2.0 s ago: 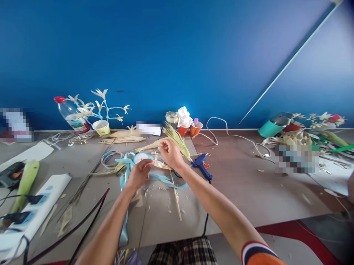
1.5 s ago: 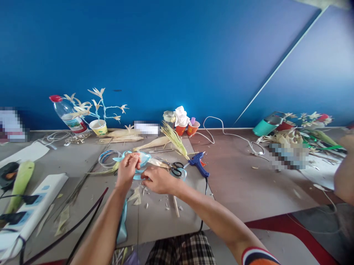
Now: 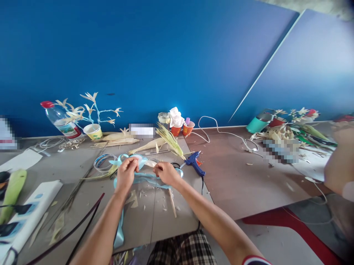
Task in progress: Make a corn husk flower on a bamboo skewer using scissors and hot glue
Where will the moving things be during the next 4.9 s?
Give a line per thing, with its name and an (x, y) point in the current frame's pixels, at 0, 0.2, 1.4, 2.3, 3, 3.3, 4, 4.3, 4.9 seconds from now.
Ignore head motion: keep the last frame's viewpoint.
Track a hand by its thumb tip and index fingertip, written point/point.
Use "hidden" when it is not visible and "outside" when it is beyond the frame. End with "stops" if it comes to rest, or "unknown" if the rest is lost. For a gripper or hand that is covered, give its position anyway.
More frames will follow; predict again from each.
right hand: (155, 170)/(155, 175) (154, 172)/(153, 176) (157, 170)/(160, 174) (138, 161)/(136, 159) (138, 159)/(141, 166) (146, 148)/(149, 157) (131, 157)/(133, 161) (149, 158)/(144, 160) (156, 164)/(151, 166)

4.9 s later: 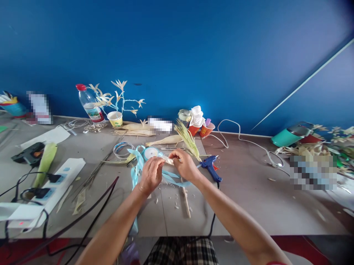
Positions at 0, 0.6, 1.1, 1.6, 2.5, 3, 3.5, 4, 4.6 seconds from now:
bundle of dried corn husks: (138, 132) (138, 132) (138, 132) (135, 132) (163, 109) (158, 148) (166, 147) (178, 151) (174, 154)
left hand: (162, 164)/(166, 164) (150, 154)/(150, 155) (150, 155)/(151, 160) (151, 155)/(154, 161) (151, 155)/(154, 159) (164, 161)/(166, 159) (170, 162)/(168, 161) (173, 166)/(170, 167) (172, 164)/(172, 165)
right hand: (175, 160)/(170, 160) (173, 145)/(172, 146) (156, 133)/(155, 132) (150, 135)/(149, 133) (181, 112)/(185, 123) (183, 159)/(176, 169) (172, 170)/(173, 167) (173, 171)/(175, 169) (178, 166)/(176, 168)

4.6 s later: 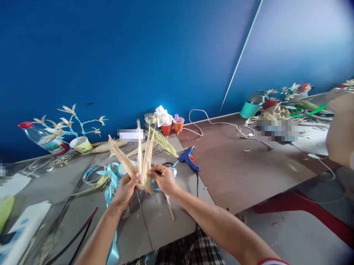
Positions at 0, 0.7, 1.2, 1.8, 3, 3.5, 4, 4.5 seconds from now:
black-handled scissors: (167, 166) (167, 166) (167, 166) (167, 166) (167, 166) (167, 166) (162, 170) (164, 158)
bundle of dried corn husks: (132, 163) (119, 164) (94, 169) (109, 153) stops
pale pointed corn husk leaf: (148, 157) (141, 163) (156, 154) (142, 161) (137, 162) (129, 163) (129, 163) (125, 163)
left hand: (141, 174)/(145, 174) (131, 168)/(133, 171) (98, 162)/(107, 160) (147, 177)/(149, 172) (142, 174)/(140, 168) (134, 170)/(130, 168) (132, 169)/(127, 168) (128, 169)/(124, 170)
right hand: (149, 172)/(149, 175) (151, 174)/(153, 174) (168, 161)/(167, 161) (149, 172)/(153, 172) (154, 166)/(158, 169) (166, 157)/(164, 159) (168, 170)/(166, 168) (165, 162)/(163, 157)

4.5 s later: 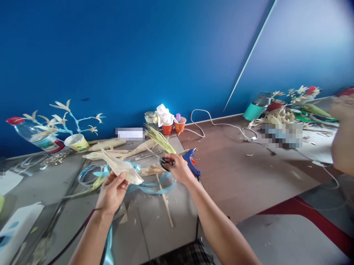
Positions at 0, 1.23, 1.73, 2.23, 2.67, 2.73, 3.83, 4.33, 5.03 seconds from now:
black-handled scissors: (164, 161) (160, 165) (168, 153) (170, 152) (157, 164) (156, 165) (163, 165) (165, 163) (171, 157)
pale pointed corn husk leaf: (122, 168) (128, 164) (133, 165) (139, 183) stops
tan corn husk piece: (151, 170) (149, 171) (153, 153) (150, 150) (140, 172) (139, 175) (150, 164) (151, 167) (149, 163)
left hand: (125, 173)/(121, 174) (136, 172)/(135, 176) (139, 175)/(140, 168) (150, 201)/(156, 193) unknown
right hand: (165, 165)/(163, 159) (161, 169)/(159, 164) (169, 161)/(166, 152) (169, 161)/(166, 151) (161, 170)/(154, 161) (162, 171)/(153, 163) (152, 170)/(155, 160) (153, 168)/(157, 160) (159, 160)/(163, 154)

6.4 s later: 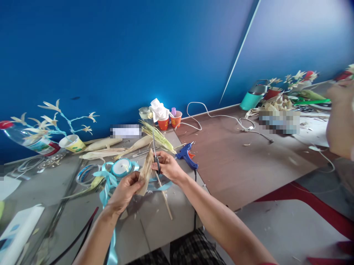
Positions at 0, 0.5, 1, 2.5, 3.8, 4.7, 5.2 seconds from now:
black-handled scissors: (155, 156) (152, 168) (146, 174) (147, 175) (144, 185) (148, 185) (148, 185)
tan corn husk piece: (145, 173) (124, 161) (126, 162) (132, 160) (130, 175) (133, 173) (135, 173)
left hand: (144, 180)/(141, 182) (128, 170)/(126, 172) (129, 170)/(127, 172) (127, 171)/(125, 172) (113, 165)/(115, 165) (113, 167)/(111, 165) (117, 167)/(116, 165)
right hand: (150, 166)/(152, 157) (146, 174)/(145, 167) (142, 185)/(138, 178) (143, 182)/(142, 178) (148, 191)/(143, 193) (146, 193)/(143, 189) (144, 191)/(142, 187)

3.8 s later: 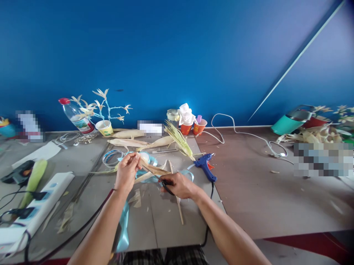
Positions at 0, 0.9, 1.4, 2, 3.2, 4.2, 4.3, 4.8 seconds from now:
black-handled scissors: (161, 181) (165, 182) (165, 182) (165, 182) (165, 181) (165, 182) (166, 183) (181, 163)
tan corn husk piece: (152, 168) (154, 167) (156, 167) (156, 168) (157, 169) (159, 172) (159, 172) (182, 148)
right hand: (164, 188)/(159, 188) (163, 189)/(160, 185) (162, 187)/(159, 182) (163, 187)/(160, 183) (162, 186)/(160, 183) (161, 186)/(159, 183) (162, 185)/(159, 183) (181, 155)/(173, 162)

